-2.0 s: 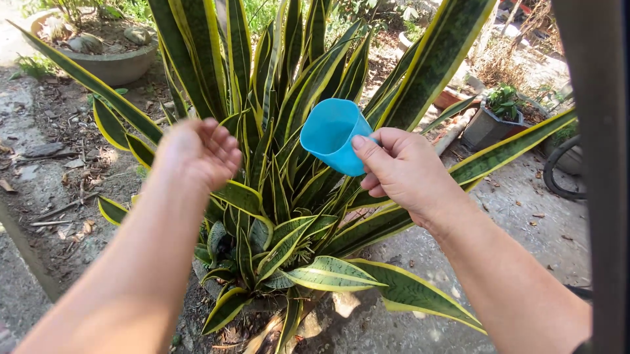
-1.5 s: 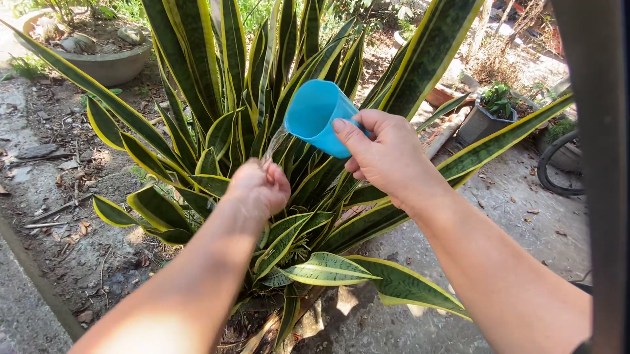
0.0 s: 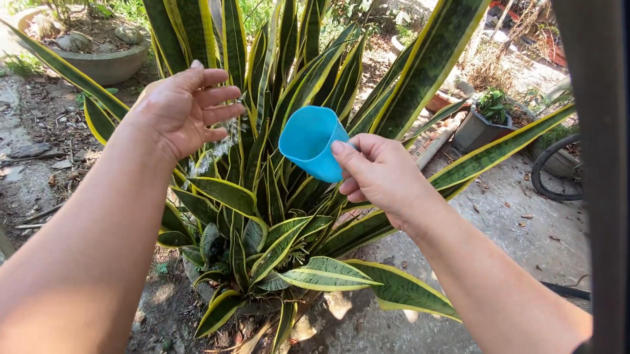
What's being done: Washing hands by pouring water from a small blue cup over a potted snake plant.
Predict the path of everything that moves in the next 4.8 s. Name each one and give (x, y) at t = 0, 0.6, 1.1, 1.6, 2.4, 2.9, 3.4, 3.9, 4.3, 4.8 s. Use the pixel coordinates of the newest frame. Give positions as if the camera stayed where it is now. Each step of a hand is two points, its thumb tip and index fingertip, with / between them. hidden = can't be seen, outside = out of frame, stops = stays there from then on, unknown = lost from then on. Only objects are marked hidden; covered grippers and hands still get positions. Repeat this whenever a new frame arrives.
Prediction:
small blue plastic cup: (315, 143) (314, 129) (326, 140) (303, 151) (295, 135) (218, 152) (284, 155) (246, 127) (227, 156) (267, 202)
left hand: (197, 68)/(223, 78) (238, 193)/(253, 191) (222, 86)/(247, 93) (308, 181)/(287, 117) (281, 178)/(295, 93) (228, 193)/(207, 126) (270, 202)/(289, 114) (243, 173)/(239, 83) (240, 203)/(202, 131) (286, 246)/(242, 161)
right hand: (335, 141)/(337, 164) (331, 136)/(333, 154) (345, 138)/(349, 160) (339, 147)/(340, 181) (301, 171)/(310, 181) (366, 35)/(350, 42) (304, 182)/(303, 190) (298, 156)/(300, 160) (346, 32)/(331, 42) (326, 144)/(327, 155)

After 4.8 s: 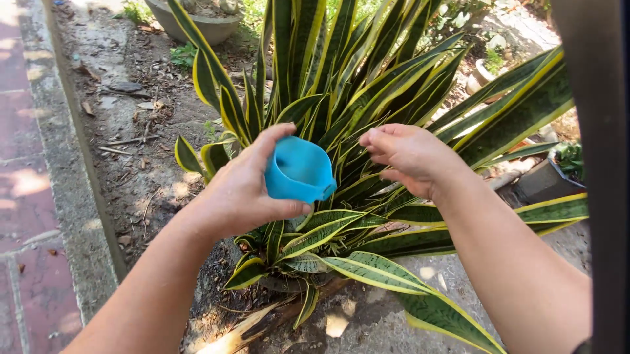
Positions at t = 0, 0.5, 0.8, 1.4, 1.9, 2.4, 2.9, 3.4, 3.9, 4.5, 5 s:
small blue plastic cup: (298, 171) (238, 235) (141, 352) outside outside outside outside (605, 349) outside (610, 171) (614, 130)
left hand: (300, 216)/(289, 128) (249, 283)/(219, 201) outside/(105, 326) outside outside outside outside outside/(586, 314) outside outside/(590, 150) (486, 193)/(494, 188)
right hand: (370, 140)/(369, 152) (328, 157)/(322, 156) (271, 224)/(266, 223) outside outside outside outside outside outside (625, 174)/(622, 187) (622, 123)/(624, 137)

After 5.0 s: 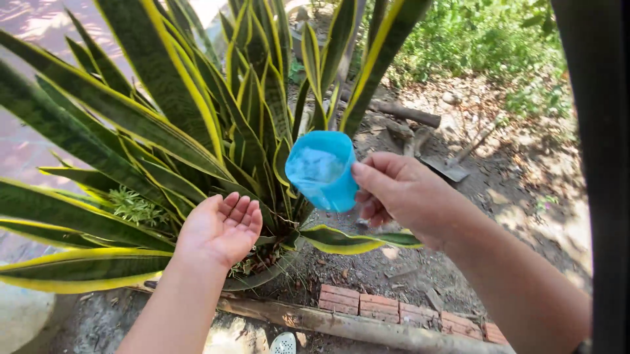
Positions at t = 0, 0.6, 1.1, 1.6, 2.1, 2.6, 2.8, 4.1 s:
small blue plastic cup: (323, 170) (253, 80) (293, 97) (266, 93) (331, 131) (238, 110) (229, 92) (289, 69)
left hand: (219, 197)/(232, 198) (226, 145)/(231, 142) (227, 138)/(239, 135) (220, 153)/(226, 146) (261, 40)/(278, 49) (199, 178)/(213, 175) (186, 164)/(196, 164) (240, 132)/(244, 127)
right hand: (355, 169)/(356, 191) (278, 68)/(286, 92) (312, 92)/(320, 113) (289, 86)/(295, 107) (352, 128)/(355, 149) (267, 107)/(272, 124) (255, 87)/(260, 107) (315, 63)/(317, 85)

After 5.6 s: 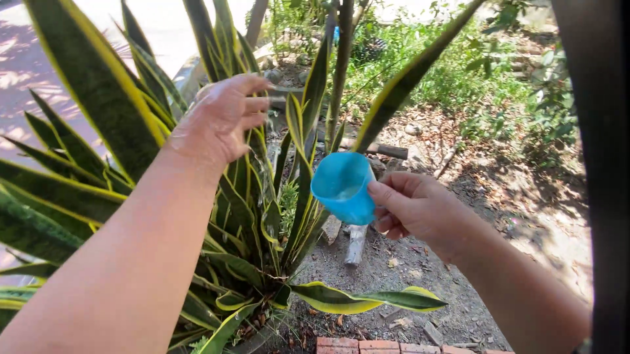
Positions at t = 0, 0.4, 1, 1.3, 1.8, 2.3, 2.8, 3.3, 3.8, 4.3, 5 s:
small blue plastic cup: (345, 188) (310, 182) (314, 164) (342, 204) (262, 137) (339, 202) (304, 195) (259, 128) (310, 182) (271, 69) (255, 43)
left hand: (261, 85)/(261, 88) (236, 210)/(249, 208) (251, 108)/(266, 112) (238, 127)/(250, 130) (202, 200)/(209, 194) (233, 82)/(221, 84) (216, 215)/(230, 211) (205, 171)/(220, 167) (235, 131)/(247, 134) (224, 111)/(237, 102) (213, 110)/(215, 104)
right hand: (368, 186)/(368, 203) (335, 180)/(339, 199) (341, 161)/(341, 179) (363, 201)/(365, 215) (291, 136)/(297, 152) (360, 200)/(364, 218) (327, 198)/(333, 206) (289, 125)/(296, 150) (315, 163)/(341, 178) (283, 59)/(300, 70) (271, 57)/(284, 55)

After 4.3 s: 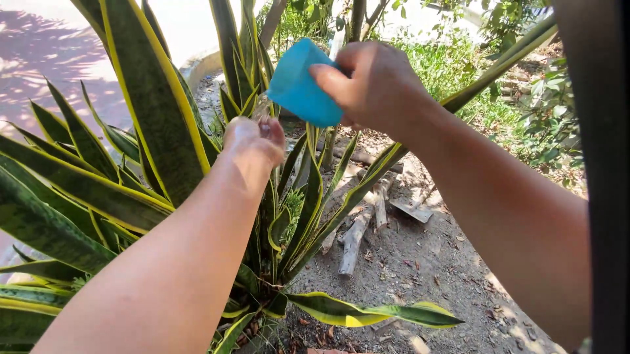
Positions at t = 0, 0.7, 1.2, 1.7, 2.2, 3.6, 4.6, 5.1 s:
small blue plastic cup: (305, 85) (292, 60) (320, 88) (335, 243) outside outside outside outside
left hand: (245, 122)/(259, 114) (234, 121)/(236, 115) (281, 107)/(282, 109) (200, 319)/(220, 322) outside unknown
right hand: (319, 76)/(332, 86) (307, 74)/(320, 72) (347, 108)/(362, 123) (381, 247)/(372, 253) outside outside outside outside

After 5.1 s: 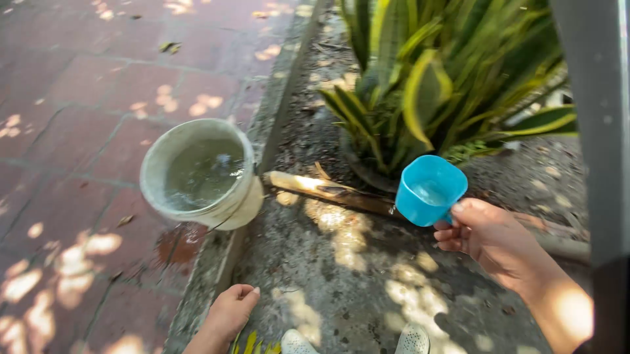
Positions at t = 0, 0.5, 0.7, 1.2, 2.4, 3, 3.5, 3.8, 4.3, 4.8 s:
small blue plastic cup: (430, 190) (536, 215) (539, 196) (554, 128) (514, 48) (516, 48) (494, 68) (496, 68) (494, 85) (500, 72)
left hand: (255, 293)/(254, 298) (479, 262)/(453, 214) (528, 248)/(493, 172) (574, 165)/(559, 97) (543, 63)/(482, 45) (527, 75)/(493, 37) (524, 81)/(462, 67) (520, 87)/(470, 64) (517, 103)/(470, 82) (525, 89)/(476, 70)
right hand: (456, 209)/(450, 219) (578, 230)/(574, 249) (590, 205)/(575, 217) (585, 124)/(580, 136) outside (474, 65)/(487, 67) unknown

